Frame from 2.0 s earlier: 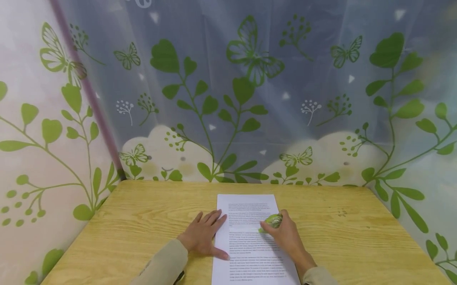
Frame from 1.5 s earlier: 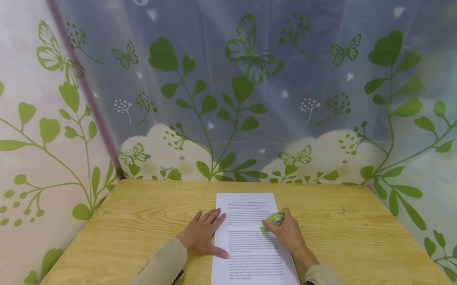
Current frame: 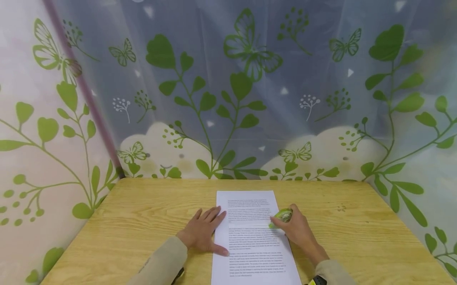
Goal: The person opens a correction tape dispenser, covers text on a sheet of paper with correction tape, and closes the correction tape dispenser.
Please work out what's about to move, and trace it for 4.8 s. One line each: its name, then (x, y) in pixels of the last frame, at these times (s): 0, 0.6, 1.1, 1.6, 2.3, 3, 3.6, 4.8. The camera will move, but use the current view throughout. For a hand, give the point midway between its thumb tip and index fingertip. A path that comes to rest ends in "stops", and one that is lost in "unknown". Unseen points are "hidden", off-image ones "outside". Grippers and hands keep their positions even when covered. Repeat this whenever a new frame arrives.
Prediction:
green correction tape dispenser: (282, 217) (287, 216) (291, 217) (273, 215) (243, 220) (241, 220) (240, 219) (246, 218)
right hand: (275, 211) (279, 211) (284, 209) (266, 206) (238, 212) (236, 213) (236, 214) (242, 214)

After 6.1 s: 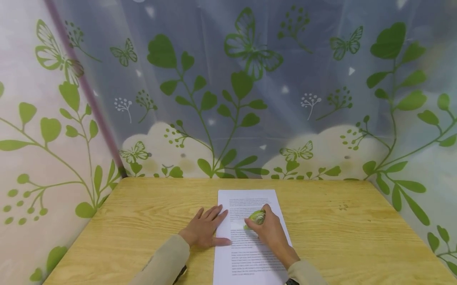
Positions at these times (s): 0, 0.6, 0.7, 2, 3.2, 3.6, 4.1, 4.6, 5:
green correction tape dispenser: (256, 218) (259, 218) (260, 218) (267, 219) (274, 218) (276, 218) (279, 218) (283, 219) (286, 218)
right hand: (251, 214) (254, 214) (254, 214) (261, 215) (268, 215) (270, 214) (272, 214) (275, 214) (278, 214)

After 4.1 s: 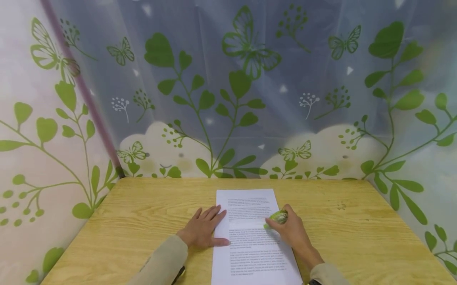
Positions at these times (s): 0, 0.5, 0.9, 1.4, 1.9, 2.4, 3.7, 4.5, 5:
green correction tape dispenser: (278, 218) (281, 219) (284, 218) (288, 217) (289, 217) (295, 218) (242, 221) stops
right hand: (271, 214) (274, 214) (276, 214) (280, 214) (281, 214) (289, 209) (237, 212) stops

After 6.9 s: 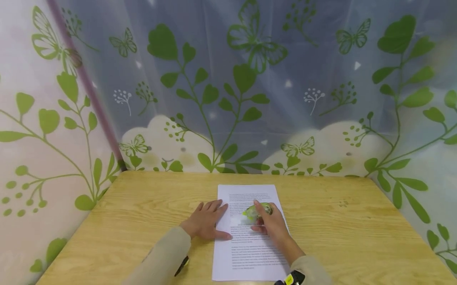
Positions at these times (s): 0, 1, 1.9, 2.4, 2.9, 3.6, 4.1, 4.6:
green correction tape dispenser: (257, 211) (268, 196) (264, 198) (260, 201) (260, 201) (259, 202) (257, 203) (257, 206)
left hand: (230, 215) (226, 195) (230, 195) (247, 199) (252, 203) (250, 206) (242, 207) (241, 207)
right hand: (256, 201) (270, 188) (267, 192) (264, 194) (264, 195) (264, 195) (262, 196) (261, 199)

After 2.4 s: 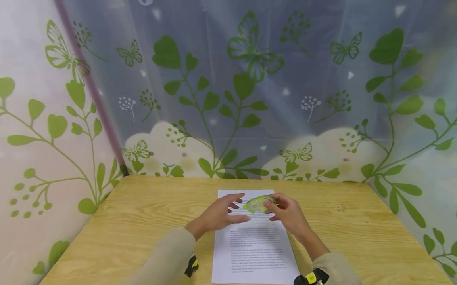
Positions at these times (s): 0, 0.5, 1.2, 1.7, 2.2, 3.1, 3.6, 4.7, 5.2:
green correction tape dispenser: (259, 204) (259, 204) (258, 205) (256, 207) (256, 209) (254, 206) (253, 208) (237, 199) (210, 194)
left hand: (246, 202) (251, 206) (249, 209) (242, 210) (240, 210) (243, 205) (246, 204) (233, 195) (211, 187)
right hand: (263, 198) (263, 198) (263, 198) (261, 200) (260, 202) (259, 200) (255, 203) (255, 198) (271, 195)

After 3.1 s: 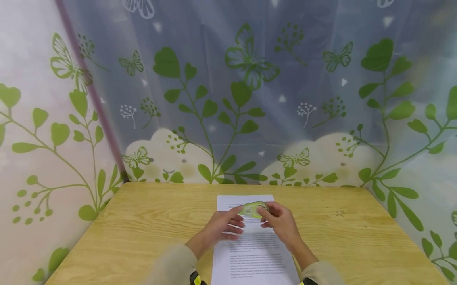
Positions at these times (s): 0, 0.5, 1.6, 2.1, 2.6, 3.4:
green correction tape dispenser: (253, 210) (251, 212) (236, 204) (209, 199) (203, 210) (203, 223)
left hand: (242, 210) (245, 208) (232, 199) (210, 192) (206, 203) (205, 219)
right hand: (258, 204) (254, 207) (254, 202) (269, 199) (282, 200) (286, 202)

